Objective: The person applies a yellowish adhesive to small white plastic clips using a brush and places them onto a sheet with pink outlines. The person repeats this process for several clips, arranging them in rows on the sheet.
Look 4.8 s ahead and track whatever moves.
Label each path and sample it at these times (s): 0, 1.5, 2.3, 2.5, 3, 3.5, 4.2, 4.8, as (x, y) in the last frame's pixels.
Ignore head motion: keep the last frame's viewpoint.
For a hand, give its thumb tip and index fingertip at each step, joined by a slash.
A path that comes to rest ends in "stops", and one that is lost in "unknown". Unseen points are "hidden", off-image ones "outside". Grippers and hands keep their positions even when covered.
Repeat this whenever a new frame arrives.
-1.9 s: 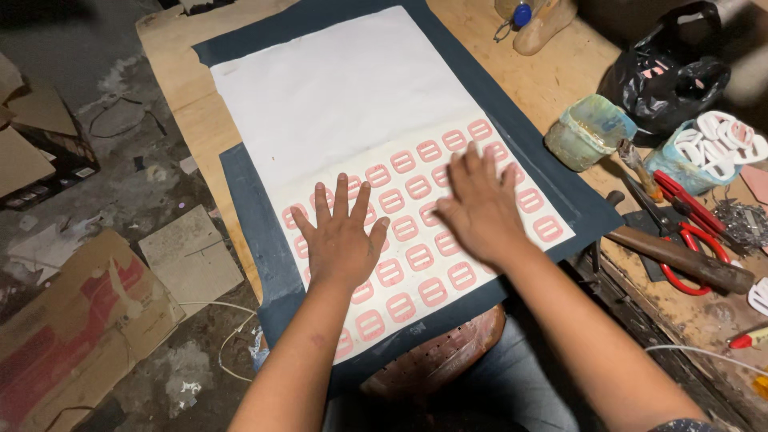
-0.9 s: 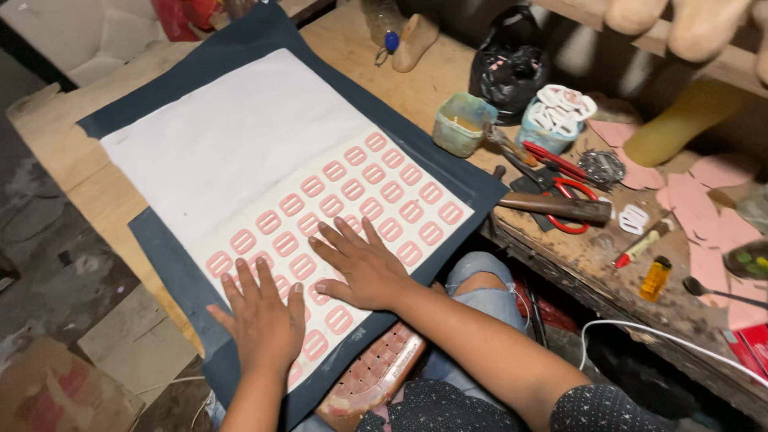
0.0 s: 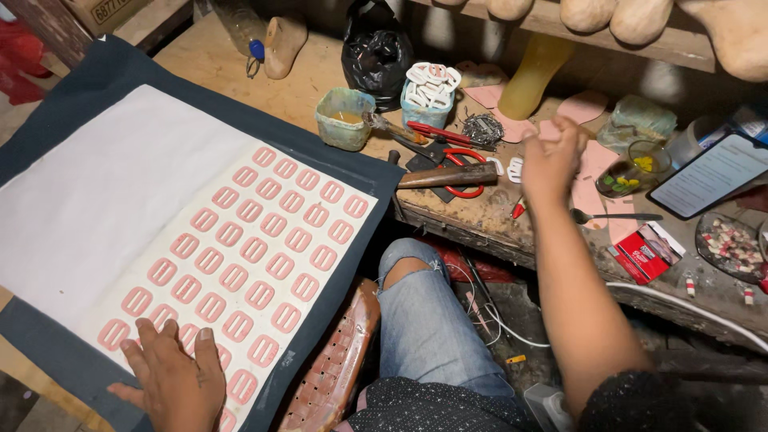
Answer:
glue-stained squarish plastic tub: (636, 124) (584, 98) (617, 95) (603, 111) (436, 150) (316, 227) (329, 237) (278, 270)
left hand: (207, 336)/(171, 328) (213, 336)/(172, 327) (215, 335)/(174, 327) (216, 337)/(175, 326) (215, 337)/(175, 326) (218, 333)/(182, 323) (222, 327)/(182, 314) (231, 338)/(182, 327)
right hand: (529, 138)/(553, 124) (525, 154)/(549, 131) (568, 113)/(593, 103) (564, 115)/(590, 103) (455, 184)/(465, 170) (350, 249)/(342, 234) (362, 264)/(356, 249) (323, 283)/(310, 264)

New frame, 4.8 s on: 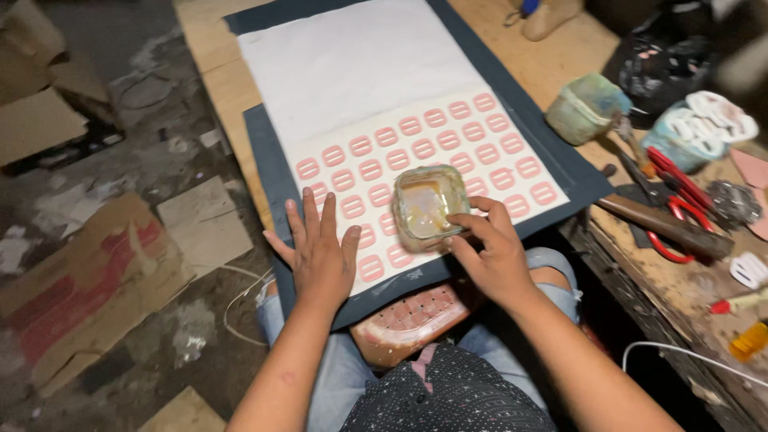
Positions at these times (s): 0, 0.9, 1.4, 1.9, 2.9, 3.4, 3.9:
glue-stained squarish plastic tub: (430, 206) (423, 187) (416, 196) (405, 209) stops
left hand: (354, 232)/(328, 200) (253, 427)/(244, 416) outside (283, 376)/(261, 367) unknown
right hand: (451, 242)/(453, 220) (437, 219)/(443, 193) unknown

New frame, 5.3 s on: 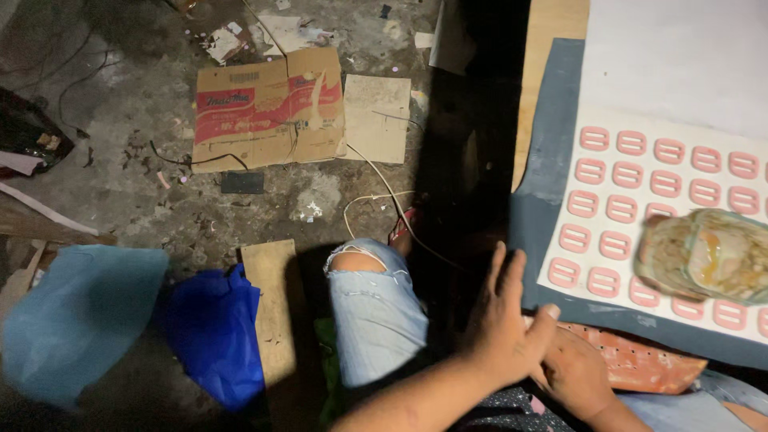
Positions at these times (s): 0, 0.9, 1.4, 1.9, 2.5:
rectangular metal glue can with handle: hidden hidden hidden (406, 152) (387, 169)
left hand: (546, 307)/(511, 251) (487, 196)/(482, 193) (479, 187)/(466, 191) (421, 127)/(415, 150) (373, 92)/(377, 105)
right hand: (526, 357)/(530, 339) (519, 376)/(531, 367) unknown

